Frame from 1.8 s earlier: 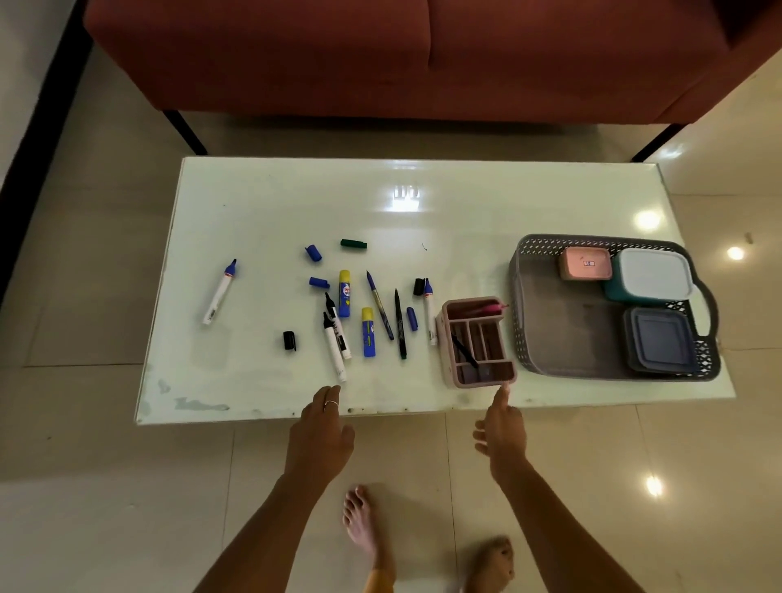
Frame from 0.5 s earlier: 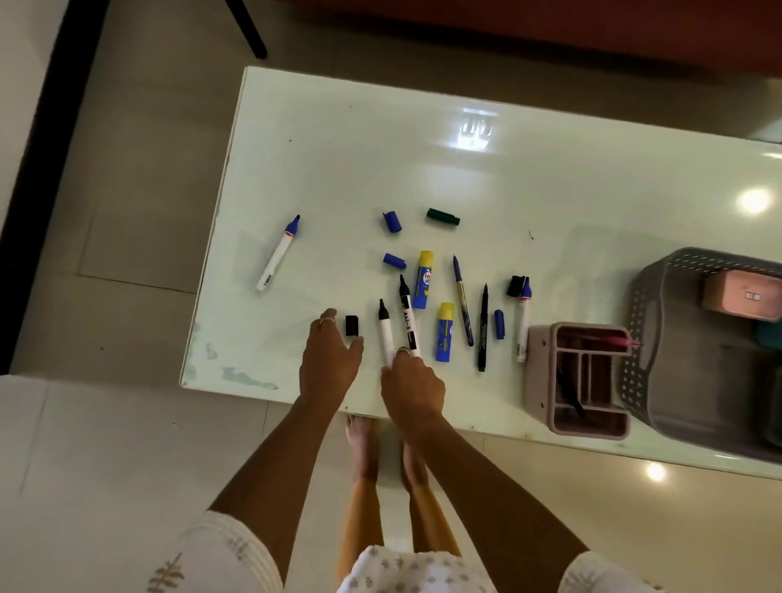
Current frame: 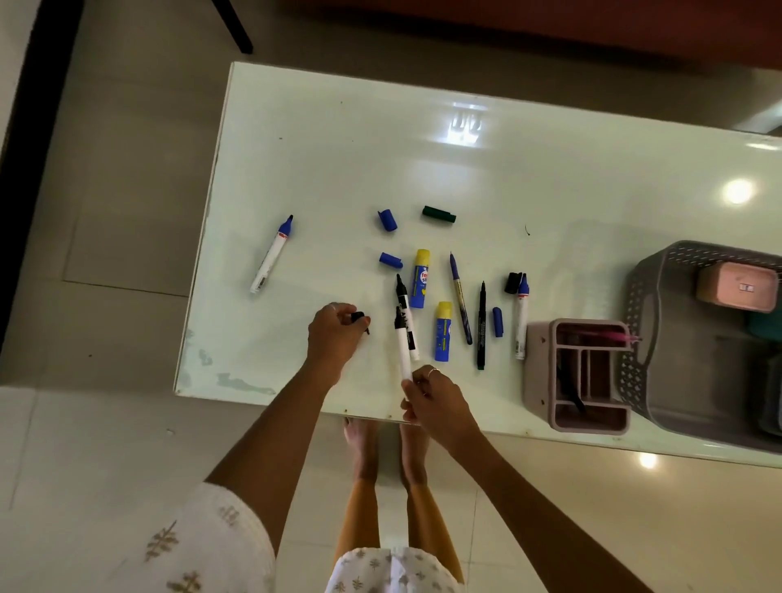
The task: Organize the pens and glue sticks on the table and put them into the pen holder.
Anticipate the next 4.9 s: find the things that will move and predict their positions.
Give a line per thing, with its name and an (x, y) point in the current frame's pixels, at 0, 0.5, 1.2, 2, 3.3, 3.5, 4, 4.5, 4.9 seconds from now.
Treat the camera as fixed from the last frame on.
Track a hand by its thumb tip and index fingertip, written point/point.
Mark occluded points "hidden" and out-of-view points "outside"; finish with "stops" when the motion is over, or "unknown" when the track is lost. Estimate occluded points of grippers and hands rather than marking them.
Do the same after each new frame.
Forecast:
white marker with black tip: (403, 350) (403, 357) (404, 357) (401, 348) (587, 337) (600, 331) (595, 338) stops
black marker cap: (359, 319) (374, 303) (384, 314) (392, 327) (618, 341) (636, 332) (636, 345) stops
left hand: (365, 318)/(355, 313) (372, 298)/(380, 292) (378, 302)/(392, 295) (384, 312)/(400, 308) (427, 334)/(420, 322) (415, 331)/(412, 322) (366, 331)/(365, 320) (337, 332)/(335, 323) (349, 336)/(349, 323)
right hand: (405, 380)/(406, 386) (413, 394)/(415, 391) (411, 381)/(415, 373) (397, 336)/(398, 335) (601, 337)/(600, 337) (627, 336)/(642, 330) (428, 323)/(428, 307) (402, 340)/(397, 310) (403, 368)/(395, 337)

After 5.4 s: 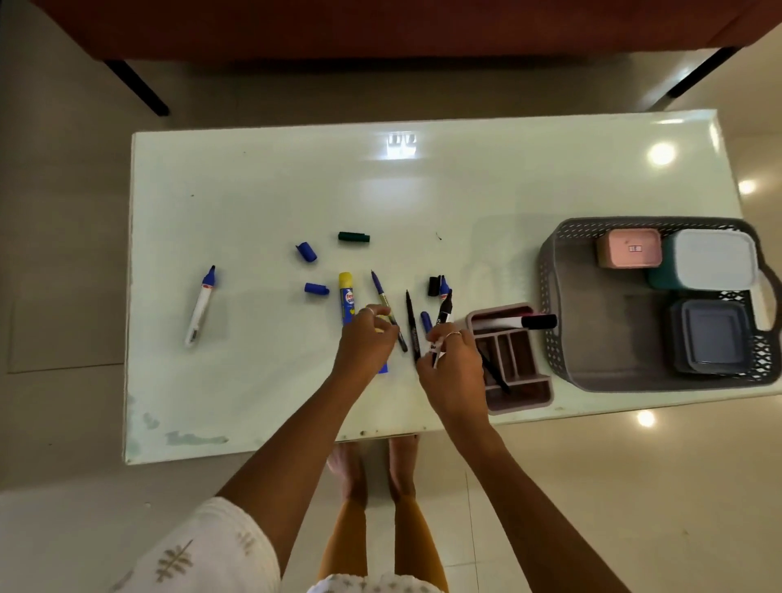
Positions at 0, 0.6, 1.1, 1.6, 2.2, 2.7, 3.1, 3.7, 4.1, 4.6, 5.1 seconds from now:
white marker with black tip and lettering: (441, 320) (459, 321) (466, 293) (411, 325) (390, 337) (390, 342) (378, 347) (459, 364) (529, 354) (496, 327) (492, 327)
black marker cap: (434, 286) (435, 283) (416, 279) (378, 294) (370, 303) (377, 322) (364, 327) (453, 345) (568, 356) (524, 327) (511, 329)
left hand: (392, 320)/(386, 306) (435, 286)/(426, 271) (426, 284)/(420, 272) (381, 297)/(386, 284) (357, 308)/(374, 287) (367, 297)/(378, 294) (356, 304)/(367, 301) (461, 319)/(467, 304) (431, 318)/(442, 315) (417, 316)/(426, 314) (420, 311)/(426, 311)
right hand: (428, 354)/(428, 332) (442, 346)/(444, 323) (453, 324)/(456, 301) (422, 352)/(407, 334) (396, 352)/(391, 349) (380, 346)/(391, 326) (367, 349)/(376, 337) (446, 352)/(445, 345) (542, 351)/(545, 345) (507, 317)/(507, 317) (498, 324)/(505, 313)

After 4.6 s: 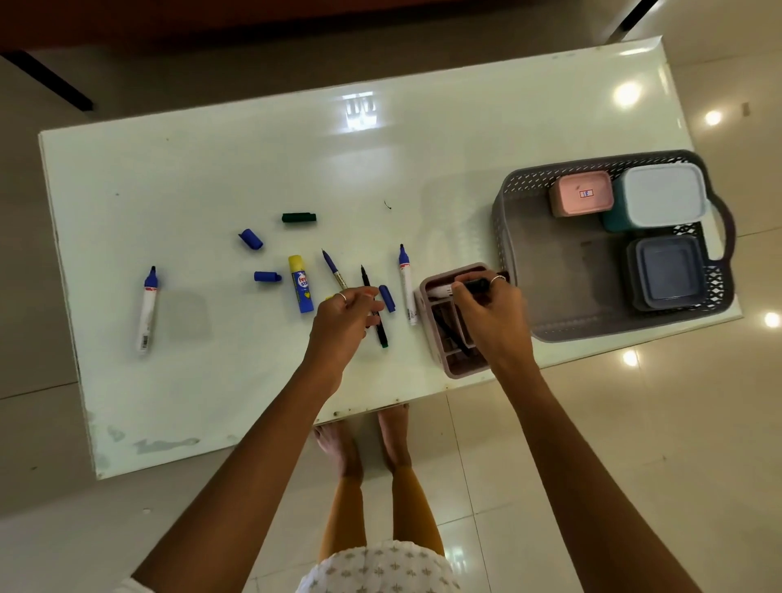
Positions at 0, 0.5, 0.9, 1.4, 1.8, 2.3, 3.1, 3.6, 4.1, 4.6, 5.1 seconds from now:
white marker with blue tip: (407, 285) (407, 285) (407, 285) (407, 285) (407, 285) (397, 253) (365, 238) (351, 280) (341, 287) (324, 326) (328, 334)
blue marker cap: (268, 276) (268, 276) (268, 276) (268, 276) (268, 276) (268, 276) (268, 276) (263, 272) (267, 274) (278, 290) (289, 301)
left hand: (366, 290)/(377, 288) (370, 285)/(378, 284) (362, 285)/(370, 283) (311, 315)/(321, 312) (270, 335)/(284, 329) (273, 324)/(285, 317) (269, 299)/(266, 298) (281, 268)/(261, 271) (274, 278)/(269, 263) (279, 292)/(278, 275) (287, 301)/(289, 283)
right hand: (457, 279)/(458, 280) (451, 288)/(459, 276) (475, 285)/(487, 267) (443, 284)/(448, 259) (370, 315)/(372, 309) (387, 289)/(397, 248) (379, 267)/(366, 246) (345, 261)/(353, 252) (332, 283)/(339, 272) (310, 320)/(310, 314) (311, 334)/(317, 313)

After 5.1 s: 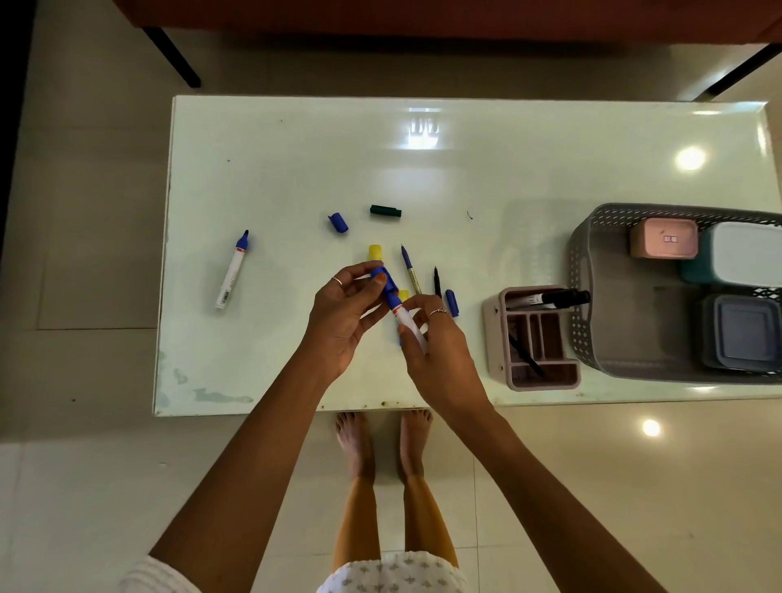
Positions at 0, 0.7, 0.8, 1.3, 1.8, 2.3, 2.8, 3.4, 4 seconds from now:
white marker with blue tip: (407, 320) (403, 309) (406, 310) (468, 337) (577, 397) (584, 373) (565, 371) stops
blue marker cap: (384, 281) (386, 290) (390, 288) (465, 318) (616, 376) (623, 374) (596, 372) stops
left hand: (380, 281)/(382, 266) (377, 274)/(380, 271) (381, 273)/(384, 268) (467, 294)/(469, 293) (495, 305)/(499, 307) (474, 315)/(476, 317) (454, 314)/(456, 316) (385, 309)/(394, 311) (333, 296)/(343, 298)
right hand: (399, 315)/(405, 298) (390, 309)/(399, 289) (394, 308)/(403, 288) (462, 329)/(467, 323) (585, 383)/(585, 377) (599, 373)/(610, 362) (589, 370)/(603, 356) (522, 289)/(535, 269) (405, 302)/(401, 291)

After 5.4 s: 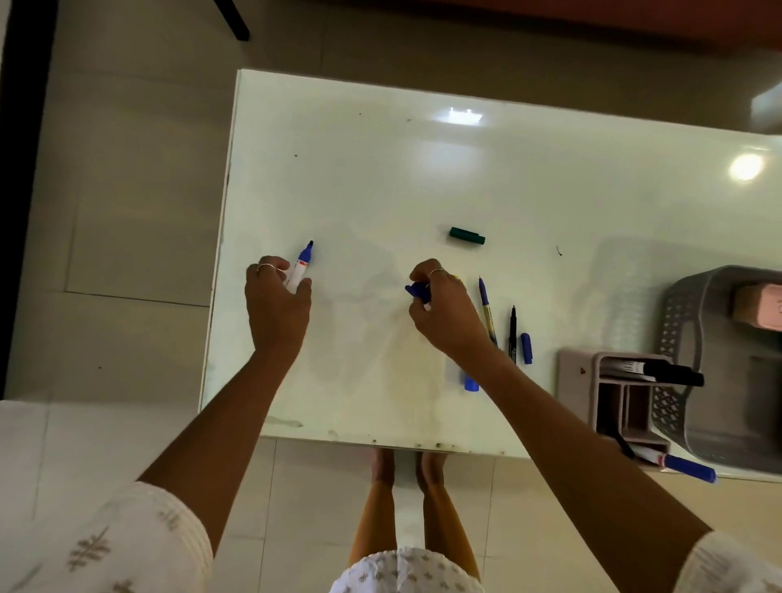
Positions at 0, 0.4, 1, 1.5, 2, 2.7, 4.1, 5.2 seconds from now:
white marker with blue tip: (295, 276) (315, 287) (392, 330) (411, 345) (430, 356) (603, 449) (637, 447) (637, 447)
blue marker cap: (418, 292) (424, 295) (462, 302) (445, 332) (460, 347) (666, 464) (678, 459) (678, 459)
left hand: (309, 277)/(285, 266) (319, 288)/(306, 284) (396, 340)/(393, 327) (412, 362)/(409, 344) (450, 375)/(434, 353) (608, 439)/(591, 422) (445, 398)/(452, 390) (408, 365)/(417, 358)
right hand: (418, 301)/(412, 283) (427, 299)/(419, 288) (473, 309)/(463, 291) (462, 329)/(445, 313) (482, 337)/(459, 329) (701, 473)/(683, 447) (718, 463)/(730, 457) (512, 368)/(505, 356)

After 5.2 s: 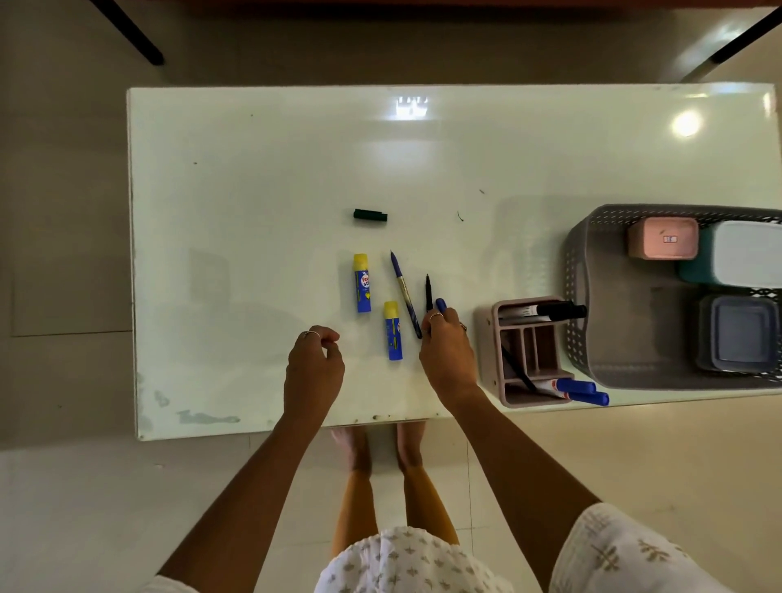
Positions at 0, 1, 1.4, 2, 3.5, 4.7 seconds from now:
thin dark pen: (429, 303) (457, 338) (454, 318) (454, 304) (454, 371) (479, 401)
dark green pen cap: (370, 215) (370, 215) (373, 216) (390, 238) (395, 316) (460, 378)
left hand: (326, 343)/(335, 336) (385, 278)/(386, 273) (371, 224)/(371, 203) (393, 239)/(396, 233) (420, 328)/(423, 328) (468, 328)/(459, 356)
right hand: (430, 332)/(424, 323) (445, 365)/(458, 350) (443, 343)/(456, 329) (445, 333)/(456, 295) (460, 384)/(453, 347) (477, 399)/(478, 381)

